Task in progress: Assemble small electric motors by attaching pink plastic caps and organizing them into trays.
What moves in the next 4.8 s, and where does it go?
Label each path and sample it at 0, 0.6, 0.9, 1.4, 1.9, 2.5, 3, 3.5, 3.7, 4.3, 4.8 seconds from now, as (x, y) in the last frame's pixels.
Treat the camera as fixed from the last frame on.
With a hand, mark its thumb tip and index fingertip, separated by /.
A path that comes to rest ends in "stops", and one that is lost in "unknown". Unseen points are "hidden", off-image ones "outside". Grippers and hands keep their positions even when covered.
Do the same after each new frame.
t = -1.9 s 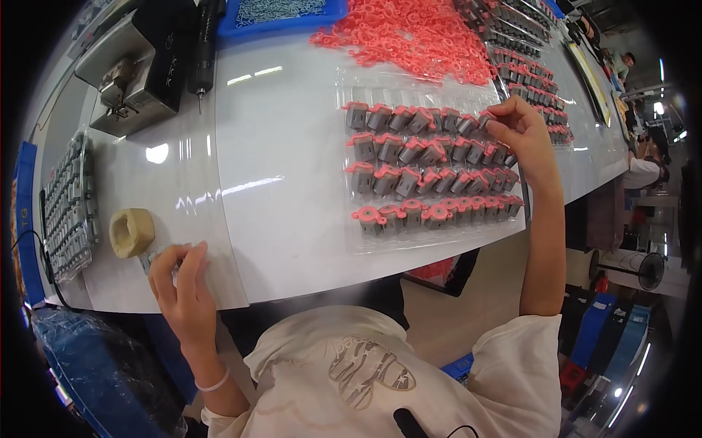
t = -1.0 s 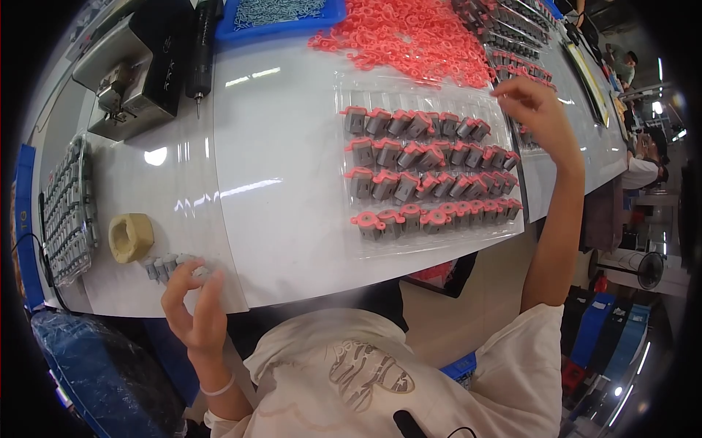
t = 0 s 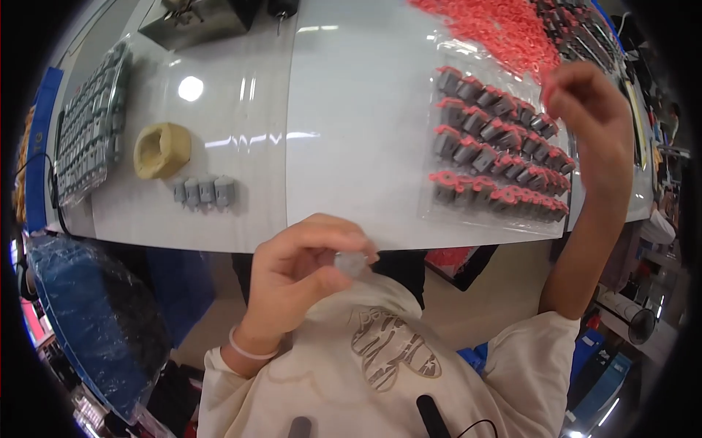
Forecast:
small grey motor: (351, 263) (374, 279) (369, 285) (378, 282) (593, 174) (561, 138) stops
small grey motor: (225, 192) (225, 192) (225, 192) (225, 192) (225, 192) (225, 192) (225, 192) (237, 192) (238, 196) (242, 210) (311, 266)
pink plastic cap: (547, 90) (399, 284) (394, 293) (398, 285) (600, 166) (563, 132) stops
left hand: (352, 281)/(350, 228) (384, 296)/(384, 254) (385, 303)/(369, 246) (389, 304)/(378, 231) (320, 284)/(321, 241) (156, 203)/(162, 184) (248, 205)/(228, 171) (255, 202)/(236, 173) (262, 194)/(248, 176) (268, 232)/(248, 193) (314, 284)/(320, 241)
right hand: (557, 105)/(552, 95) (393, 306)/(397, 270) (392, 303)/(379, 281) (395, 316)/(388, 272) (594, 176)/(593, 153) (563, 140)/(563, 127) (587, 148)/(584, 130) (572, 102)/(565, 85) (541, 62)/(533, 48) (488, 31)/(495, 27) (451, 7)/(455, 5)

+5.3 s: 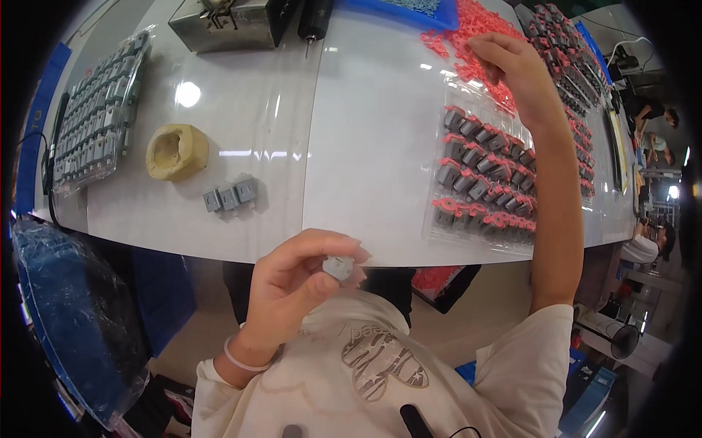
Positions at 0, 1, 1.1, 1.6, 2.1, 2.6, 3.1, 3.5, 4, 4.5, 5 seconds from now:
small grey motor: (338, 267) (371, 287) (370, 289) (386, 307) (395, 306) (436, 289) (551, 166) (548, 168) hidden hidden hidden
small grey motor: (246, 191) (246, 191) (246, 191) (246, 191) (246, 191) (246, 191) (246, 191) (246, 191) (246, 191) (258, 184) (271, 181)
pink plastic cap: (469, 49) (390, 285) (393, 296) (410, 318) (415, 317) (425, 298) (556, 160) (552, 162) hidden hidden hidden
left hand: (334, 276)/(340, 234) (384, 302)/(382, 263) (383, 305)/(382, 267) (391, 332)/(386, 264) (408, 326)/(390, 285) (408, 311)/(397, 243) (336, 278)/(337, 257) (193, 230)/(205, 214) (189, 214)/(190, 193) (254, 201)/(240, 173) (269, 195)/(263, 171)
right hand: (473, 46)/(467, 55) (406, 289)/(403, 278) (395, 300)/(393, 285) (414, 352)/(406, 307) (419, 339)/(416, 313) (417, 321)/(428, 274) (557, 166)/(559, 156) (549, 169)/(550, 159) (558, 170)/(556, 161) (575, 150)/(580, 124) (472, 48)/(467, 40)

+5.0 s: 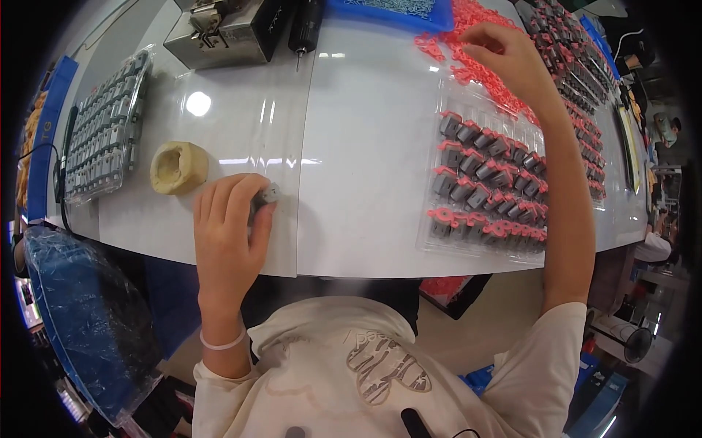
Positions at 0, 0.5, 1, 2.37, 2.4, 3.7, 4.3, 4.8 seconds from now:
small grey motor: (269, 195) (267, 205) (280, 247) (383, 318) (384, 318) (377, 328) (383, 311) (493, 191)
pink plastic cap: hidden (436, 58) (451, 46) (388, 319) (391, 319) (386, 329) (399, 315) (503, 184)
left hand: (268, 208)/(261, 185) (265, 208)/(259, 192) (284, 261)/(270, 228) (370, 322)/(393, 297) (371, 323)/(395, 299) (382, 334)/(369, 310) (394, 326)/(370, 288) (329, 283)/(325, 238)
right hand: (470, 51)/(466, 43) (441, 58)/(446, 52) (459, 44)/(464, 41) (396, 302)/(389, 311) (397, 303)/(392, 312) (395, 341)/(399, 327) (405, 342)/(408, 307) (506, 188)/(509, 153)

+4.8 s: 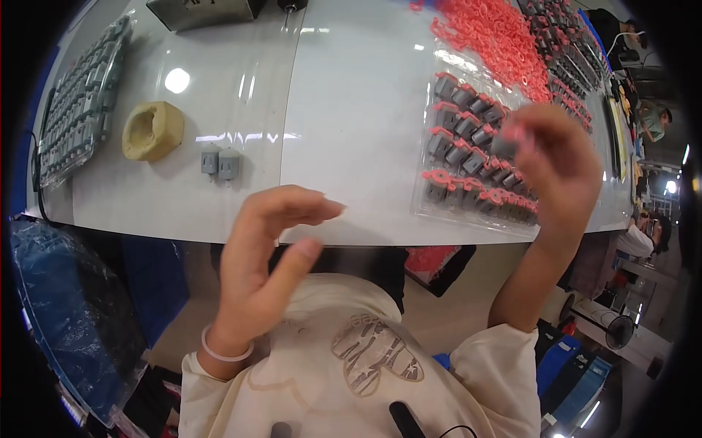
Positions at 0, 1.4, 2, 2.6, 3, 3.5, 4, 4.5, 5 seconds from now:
small grey motor: (506, 145) (451, 62) stops
small grey motor: (228, 165) (229, 162) (231, 159) (189, 165) (254, 247) (292, 264) (282, 257) (299, 264) (316, 282)
pink plastic cap: (518, 136) (452, 52) stops
pink plastic cap: hidden (419, 11) (441, 15) (449, 55) (346, 211) (338, 253) (334, 240) (326, 265) (342, 287)
left hand: (318, 250)/(313, 198) (232, 181)/(226, 142) (229, 183)/(224, 148) (187, 180)/(184, 148) (250, 276)/(257, 214) (307, 289)/(290, 250) (283, 280)/(273, 235) (291, 281)/(279, 233) (302, 297)/(299, 255)
right hand: (513, 147)/(515, 112) (419, 8)/(419, 6) (445, 11)/(447, 12) (458, 57)/(451, 56) (333, 222)/(323, 213) (329, 267)/(315, 258) (330, 251)/(321, 246) (312, 273)/(316, 248) (323, 316)/(318, 274)

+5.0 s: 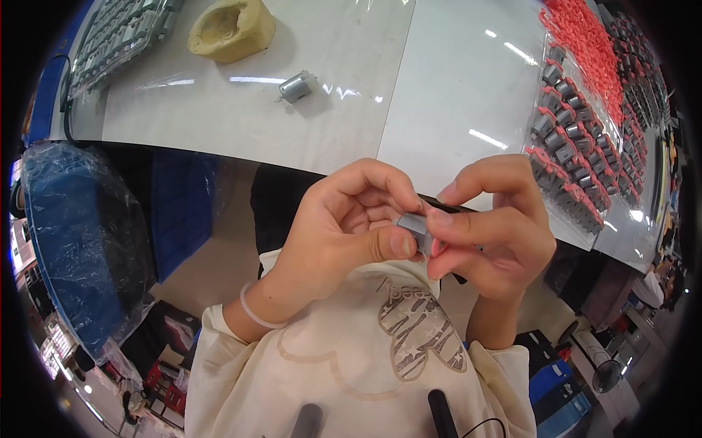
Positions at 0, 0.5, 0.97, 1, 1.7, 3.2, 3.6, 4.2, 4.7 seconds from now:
small grey motor: (414, 231) (431, 252) (444, 217) (444, 218) (583, 68) (569, 69) stops
small grey motor: (296, 87) (296, 87) (296, 87) (296, 87) (296, 87) (355, 170) (370, 192) (418, 233) (413, 244)
pink plastic cap: (434, 243) (452, 266) (464, 222) (462, 222) (586, 63) (571, 62) stops
pink plastic cap: hidden hidden hidden hidden hidden hidden hidden (475, 244) (448, 237)
left hand: (411, 244)/(405, 196) (441, 273)/(385, 239) (450, 229)/(413, 197) (447, 227)/(412, 195) (315, 112)/(307, 78) (344, 181)/(370, 144) (360, 196)/(380, 154) (423, 262)/(428, 208) (412, 271)/(419, 222)
right hand: (422, 271)/(435, 220) (442, 295)/(447, 261) (442, 264)/(467, 206) (439, 260)/(466, 205) (582, 68)/(584, 61) (607, 44)/(607, 42) unknown

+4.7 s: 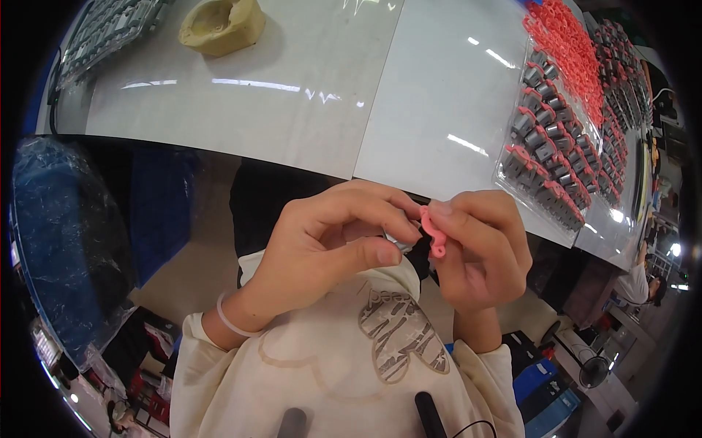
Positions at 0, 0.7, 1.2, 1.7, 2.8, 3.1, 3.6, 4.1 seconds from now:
small grey motor: (398, 238) (400, 223) (402, 237) (408, 253) (558, 88) (561, 88) hidden hidden
pink plastic cap: (432, 232) (412, 224) (418, 235) (423, 265) (564, 83) (566, 84) hidden hidden
left hand: (396, 267)/(403, 217) (389, 242)/(381, 199) (387, 247)/(366, 218) (399, 261)/(352, 233) (304, 174)/(300, 164) (242, 133)/(241, 123) (131, 112)/(130, 102) unknown
right hand: (432, 223)/(439, 208) (394, 253)/(423, 215) (414, 264)/(430, 223) (413, 303)/(422, 247) (561, 88)/(567, 86) (565, 95)/(568, 87) (567, 97)/(568, 88) (557, 152)/(561, 123)

